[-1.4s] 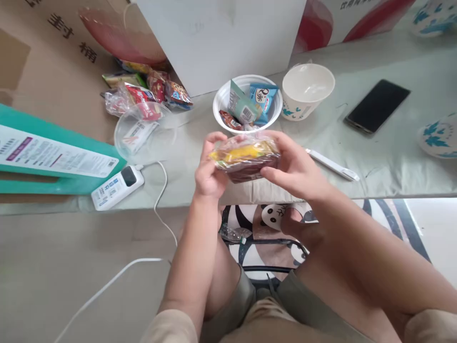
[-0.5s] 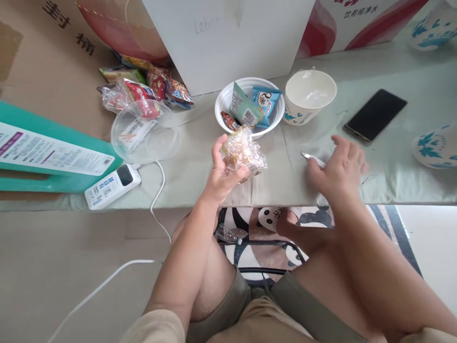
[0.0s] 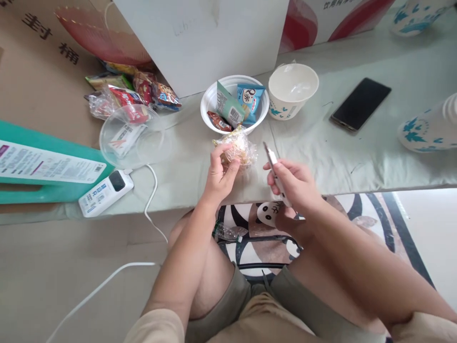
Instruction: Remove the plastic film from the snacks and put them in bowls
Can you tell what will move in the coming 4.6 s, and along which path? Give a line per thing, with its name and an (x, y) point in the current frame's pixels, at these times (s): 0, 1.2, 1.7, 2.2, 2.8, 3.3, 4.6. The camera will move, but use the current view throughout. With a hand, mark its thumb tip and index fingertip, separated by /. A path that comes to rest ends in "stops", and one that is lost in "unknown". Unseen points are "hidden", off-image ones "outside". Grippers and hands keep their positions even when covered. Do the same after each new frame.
yellow and dark brown snack packets: (236, 152) (248, 166) (252, 165) (245, 161) (245, 166) (243, 165) (253, 168)
clear plastic film: (237, 151) (248, 164) (256, 165) (249, 157) (244, 163) (243, 166) (220, 188)
white utility knife: (276, 171) (307, 149) stops
right hand: (270, 160)/(266, 172) (263, 171)/(257, 155) (283, 168)/(278, 168) (305, 154)/(297, 151) (288, 163)/(283, 166) (299, 166)/(288, 173) (251, 183)/(249, 157)

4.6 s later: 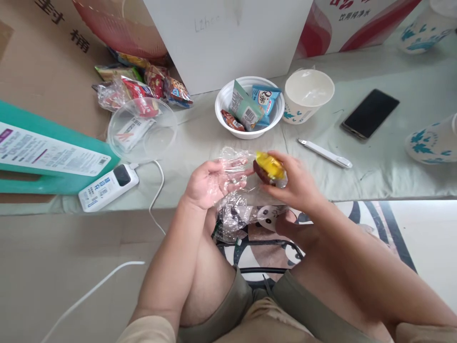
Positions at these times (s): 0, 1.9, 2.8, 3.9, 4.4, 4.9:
yellow and dark brown snack packets: (269, 168) (246, 94) stops
clear plastic film: (236, 187) hidden (273, 180) (266, 169) (271, 162) (274, 175)
right hand: (264, 184)/(263, 157) (250, 109)/(251, 102) (323, 149)/(319, 149) (304, 156)/(306, 159) (323, 155)/(327, 155) (334, 151)/(332, 157)

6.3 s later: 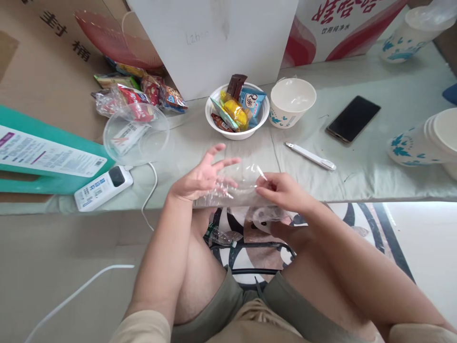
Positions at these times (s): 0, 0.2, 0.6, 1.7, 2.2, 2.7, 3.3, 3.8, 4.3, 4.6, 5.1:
clear plastic film: (241, 183) (258, 156) (255, 167) (257, 178) (263, 169) (262, 175) (280, 75) hidden hidden hidden (293, 100)
blue snack packet: (173, 97) (173, 97) (173, 97) (173, 97) (173, 97) (173, 97) (173, 97) (173, 97) (173, 97) (170, 102) (228, 108)
clear plastic film: (173, 97) (173, 97) (173, 97) (173, 97) (173, 97) (173, 97) (173, 97) (173, 97) (173, 97) (170, 100) (226, 106)
left hand: (217, 185)/(231, 150) (242, 175)/(245, 163) (247, 168)/(241, 166) (229, 164)/(233, 170) (256, 176)/(248, 155) (261, 173)/(259, 161) (253, 169)/(250, 167) (254, 172)/(253, 170) (252, 173)/(252, 173) (247, 174)/(245, 174) (218, 152)/(229, 159)
right hand: (255, 191)/(259, 193) (269, 164)/(272, 169) (268, 172)/(265, 167) (282, 167)/(277, 169) (267, 172)/(276, 174) (263, 181)/(268, 170) (291, 80)/(286, 75) unknown

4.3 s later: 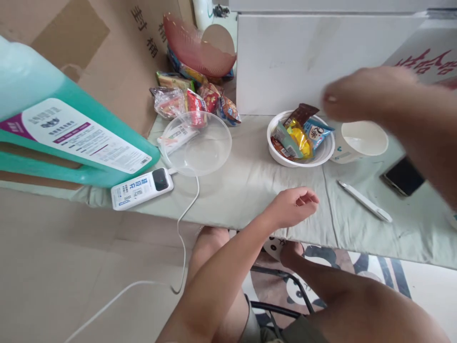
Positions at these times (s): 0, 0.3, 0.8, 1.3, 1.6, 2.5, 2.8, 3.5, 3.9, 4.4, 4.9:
white utility knife: (365, 201) (365, 201) (365, 201) (365, 201) (360, 194) (331, 209) (353, 195) (363, 203) stops
blue snack packet: (229, 111) (227, 111) (328, 144) (319, 196) (310, 191) (282, 173) (296, 202) (307, 208) (316, 204) (311, 191) (315, 191)
clear plastic film: (229, 111) (227, 110) (326, 142) (316, 195) (309, 189) (281, 172) (294, 201) (306, 206) (300, 194) (309, 191) (302, 185)
left hand: (317, 207)/(314, 207) (310, 207)/(306, 207) (295, 182)/(296, 189) (331, 212)/(312, 182) (321, 202)/(304, 174) (294, 180)/(273, 168) (301, 195)/(282, 182) (307, 202)/(299, 204) (283, 184)/(272, 186) (271, 181)/(260, 182) (292, 193)/(293, 179)
right hand: (300, 104)/(298, 105) (234, 138)/(221, 126) (319, 170)/(331, 159) (348, 209)/(347, 195) (361, 197)/(358, 192) (334, 212)/(322, 214) (352, 199)/(348, 191) (317, 213)/(312, 207) (341, 205)/(330, 199) (366, 200)/(358, 195) (341, 207)/(330, 194)

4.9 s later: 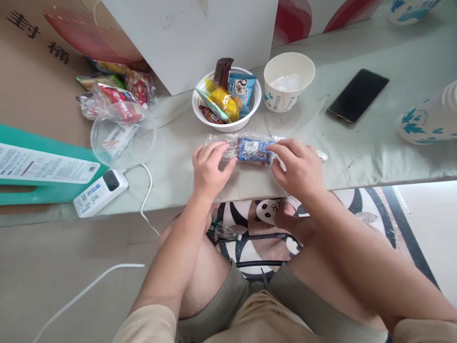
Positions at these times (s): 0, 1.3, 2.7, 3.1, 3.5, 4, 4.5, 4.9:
blue snack packet: (256, 151) (264, 158) (258, 163) (271, 169) (278, 166) (242, 51) (196, 80) (189, 46)
orange-brown snack packet: (251, 161) (256, 165) (246, 160) (253, 162) (258, 161) (227, 58) (214, 76) (208, 80)
clear plastic film: (241, 149) (242, 156) (239, 178) (235, 187) (234, 183) (231, 179) (227, 180) (227, 183)
left hand: (233, 159)/(229, 146) (220, 158)/(221, 162) (225, 165)/(221, 165) (216, 160)/(214, 161) (206, 156)/(204, 157) (202, 153)/(201, 154) (204, 155)/(203, 157) (206, 155)/(203, 159)
right hand: (276, 158)/(267, 148) (285, 155)/(281, 153) (262, 172)/(255, 152) (253, 178)/(251, 156) (258, 175)/(254, 157) (220, 84)/(227, 46) (202, 95)/(212, 79) (180, 59)/(199, 62)

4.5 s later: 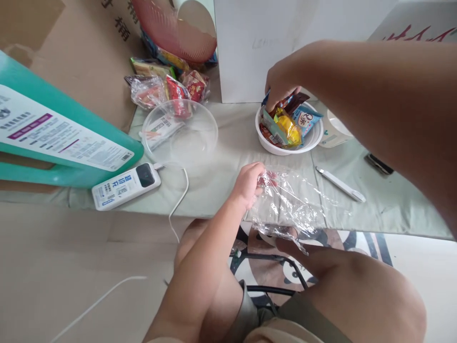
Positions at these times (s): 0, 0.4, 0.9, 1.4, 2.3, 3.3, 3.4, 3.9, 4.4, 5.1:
blue snack packet: (266, 99) (280, 71) (311, 129) stops
clear plastic film: (289, 203) (288, 205) (289, 206) (288, 205) (307, 195) (314, 184) (318, 182) (318, 182) (301, 192) (306, 200)
left hand: (267, 172)/(262, 173) (268, 172)/(261, 174) (271, 170)/(267, 172) (271, 171)/(263, 172) (278, 157)/(263, 160) (280, 193)/(268, 166) (276, 191)/(268, 172) (265, 169)/(254, 164) (257, 174)/(250, 172) (250, 163)/(253, 175)
right hand: (268, 113)/(283, 103) (272, 80)/(280, 86) (310, 135)/(307, 125) (326, 205)/(334, 176) (355, 175)/(351, 177) (356, 172)/(356, 175) (360, 171)/(361, 175) (367, 182)/(362, 186) (349, 180)/(352, 182) (367, 182)/(357, 177)

